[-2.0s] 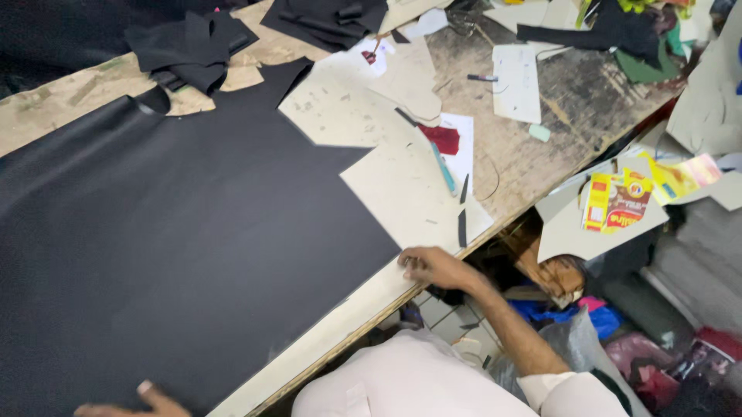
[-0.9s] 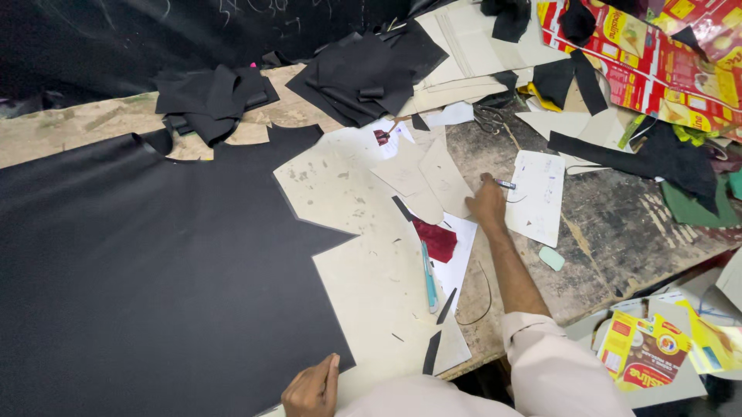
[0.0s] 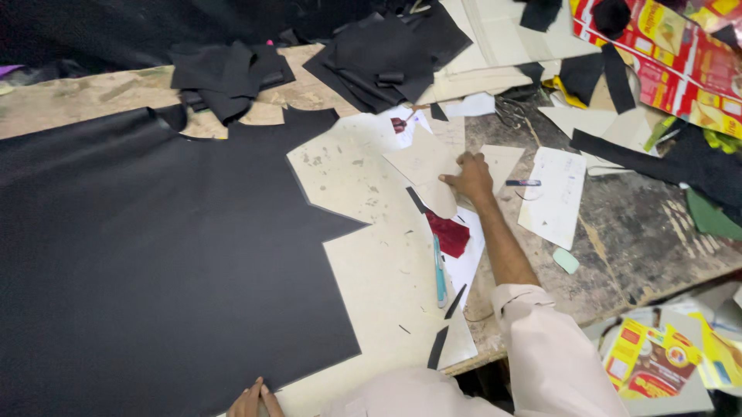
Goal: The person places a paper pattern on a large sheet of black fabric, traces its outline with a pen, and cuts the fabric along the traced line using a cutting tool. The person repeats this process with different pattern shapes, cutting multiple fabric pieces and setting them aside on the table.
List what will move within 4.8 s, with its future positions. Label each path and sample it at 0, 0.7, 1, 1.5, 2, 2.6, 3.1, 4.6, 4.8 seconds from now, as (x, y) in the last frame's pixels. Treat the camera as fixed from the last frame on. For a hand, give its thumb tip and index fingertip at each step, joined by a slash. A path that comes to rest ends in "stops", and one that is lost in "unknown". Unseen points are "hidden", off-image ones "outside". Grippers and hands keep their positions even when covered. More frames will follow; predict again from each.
yellow printed square cardboard template: (424, 162) (457, 162) (406, 228) (283, 326) (287, 340) (291, 348) stops
left hand: (264, 382)/(258, 377) (236, 400)/(234, 394) (239, 394)/(232, 385) (253, 358)/(226, 323) (249, 359)/(260, 345) (271, 400)/(269, 349) (267, 400)/(273, 351) (274, 396)/(277, 353) (274, 398)/(278, 352)
right hand: (443, 179)/(461, 162) (484, 180)/(480, 177) (437, 247)/(434, 242) (321, 327)/(319, 321) (323, 349)/(325, 319) (332, 370)/(331, 353) (334, 373)/(333, 359) stops

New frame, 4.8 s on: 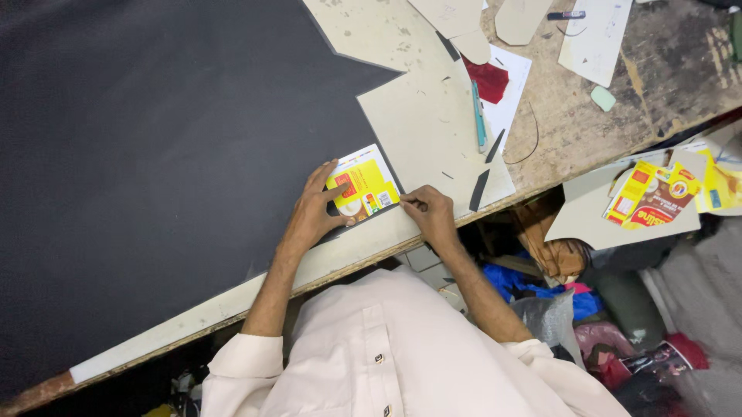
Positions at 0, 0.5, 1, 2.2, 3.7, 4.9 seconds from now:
teal utility knife: (478, 115) (478, 115) (485, 112) (353, 149) (425, 231) (364, 253)
left hand: (352, 228)/(349, 190) (353, 199)/(366, 170) (357, 200)/(369, 169) (369, 197)/(361, 178) (368, 197)/(378, 161) (351, 165)/(355, 159)
right hand: (403, 205)/(405, 199) (445, 147)/(449, 135) (469, 131)/(492, 105) (340, 163)/(330, 158) (426, 237)/(425, 224) (363, 263)/(360, 247)

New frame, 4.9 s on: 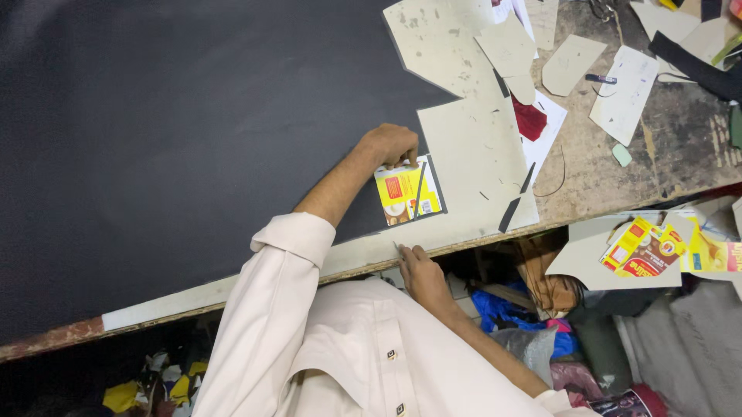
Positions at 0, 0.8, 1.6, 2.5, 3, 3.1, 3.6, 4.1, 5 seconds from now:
yellow printed square cardboard template: (408, 191) (417, 192) (404, 130) (407, 126) (407, 128) (403, 129) stops
teal utility knife: (401, 251) (438, 209) (436, 206) (437, 164) (437, 161) (437, 160) (424, 114) (429, 161) (404, 101)
black fabric square: hidden hidden (405, 195) (494, 199) stops
thin black fabric sliver: (420, 190) (420, 190) (423, 200) (503, 195) stops
left hand: (403, 169)/(407, 165) (405, 185)/(416, 160) (390, 120)/(396, 96) (394, 114)/(398, 96) (391, 123)/(397, 106) (391, 128)/(402, 109) (402, 144)/(411, 112) (401, 143)/(412, 112) (408, 145)/(409, 128)
right hand: (399, 260)/(398, 244) (440, 214)/(452, 202) (433, 212)/(441, 203) (438, 154)/(441, 142) (440, 155)/(444, 148) (439, 154)/(444, 145) (423, 107)/(426, 92) (429, 152)/(433, 144) (383, 99)/(377, 93)

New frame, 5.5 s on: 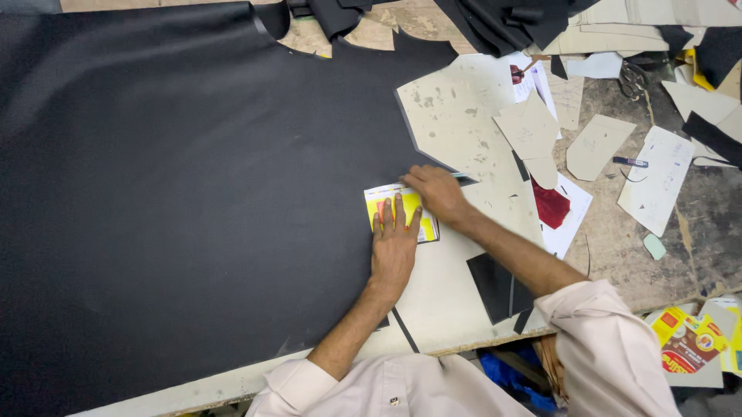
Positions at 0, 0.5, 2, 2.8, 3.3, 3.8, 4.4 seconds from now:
yellow printed square cardboard template: (401, 214) (398, 220) (400, 218) (353, 161) (354, 163) (362, 157) (359, 157)
teal utility knife: (435, 178) (451, 212) (422, 288) stops
black fabric square: (500, 285) (500, 285) (500, 285) (500, 285) (488, 284) (486, 289) (558, 6)
black fabric square: hidden hidden hidden (405, 216) (501, 289) (503, 291) (568, 1)
left hand: (407, 235)/(415, 211) (399, 215)/(402, 208) (394, 243)/(400, 183) (323, 170)/(322, 140) (328, 167)/(322, 140) (332, 164)/(327, 135) (327, 161)/(323, 136)
right hand: (416, 188)/(405, 178) (456, 218)/(454, 214) (419, 275)/(421, 260) (409, 214)/(427, 196) (516, 295)/(544, 275) (522, 288)/(519, 272) (542, 43)/(576, 24)

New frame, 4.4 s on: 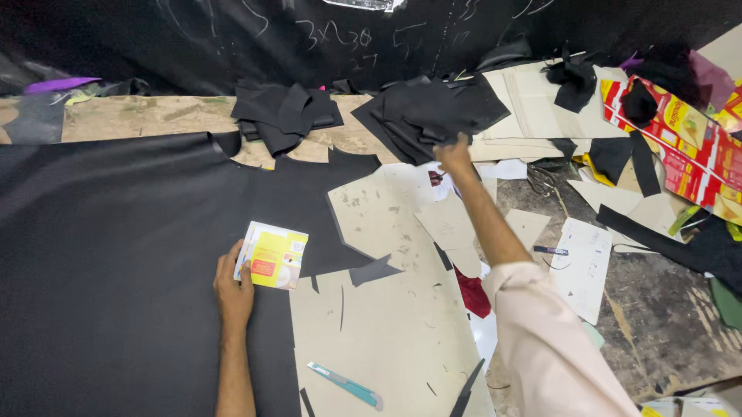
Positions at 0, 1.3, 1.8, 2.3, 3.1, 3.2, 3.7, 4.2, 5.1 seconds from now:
yellow printed square cardboard template: (272, 256) (255, 351) (255, 351) (267, 348) (248, 392) (251, 393) (263, 388) (260, 388) (267, 387)
teal utility knife: (347, 386) (347, 386) (347, 386) (347, 386) (347, 386) (347, 386) (347, 386) (347, 386) (316, 365)
narrow black fabric strip: (307, 403) (307, 403) (302, 416) (294, 407) (304, 413) (302, 411) outside stops
left hand: (244, 263)/(240, 241) outside outside (263, 375)/(233, 327) outside/(236, 361) outside/(239, 366) outside/(253, 362) outside/(246, 381) outside/(249, 384)
right hand: (434, 147)/(460, 131) outside/(306, 408) outside/(301, 412) outside/(276, 413) outside outside outside outside (320, 370)/(322, 356)

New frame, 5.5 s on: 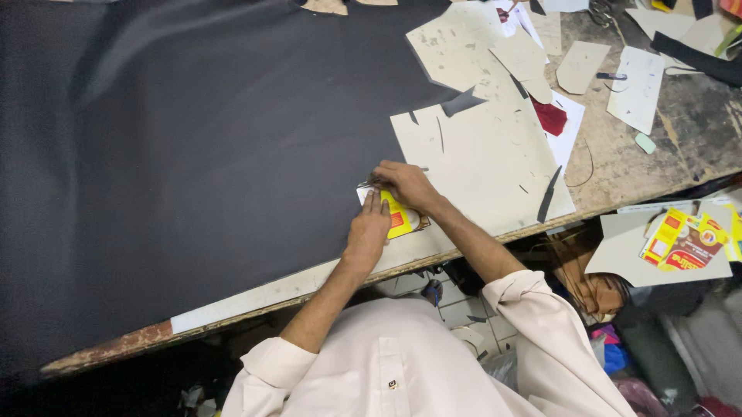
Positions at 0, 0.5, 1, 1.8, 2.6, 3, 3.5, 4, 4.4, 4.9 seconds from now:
yellow printed square cardboard template: (393, 208) (393, 210) (400, 213) (391, 207) (409, 208) (412, 210) (384, 147) (391, 139) stops
teal utility knife: (394, 177) (393, 175) (448, 197) (377, 237) (445, 209) (443, 212) (426, 205) (537, 182) (475, 186) (461, 170)
black fabric square: hidden hidden hidden hidden hidden hidden (392, 204) (483, 179) stops
left hand: (381, 239)/(383, 199) (382, 240)/(384, 198) (380, 208)/(378, 197) (367, 191)/(391, 189) (401, 233)/(405, 170) (399, 205)/(411, 161) (376, 163)/(372, 116) (380, 177)/(378, 136) stops
right hand: (379, 182)/(375, 176) (378, 191)/(373, 185) (453, 200)/(450, 193) (375, 238)/(376, 229) (437, 217)/(444, 212) (432, 216)/(444, 209) (415, 212)/(427, 207) (520, 191)/(536, 181) (463, 194)/(469, 188) (458, 183)/(456, 173)

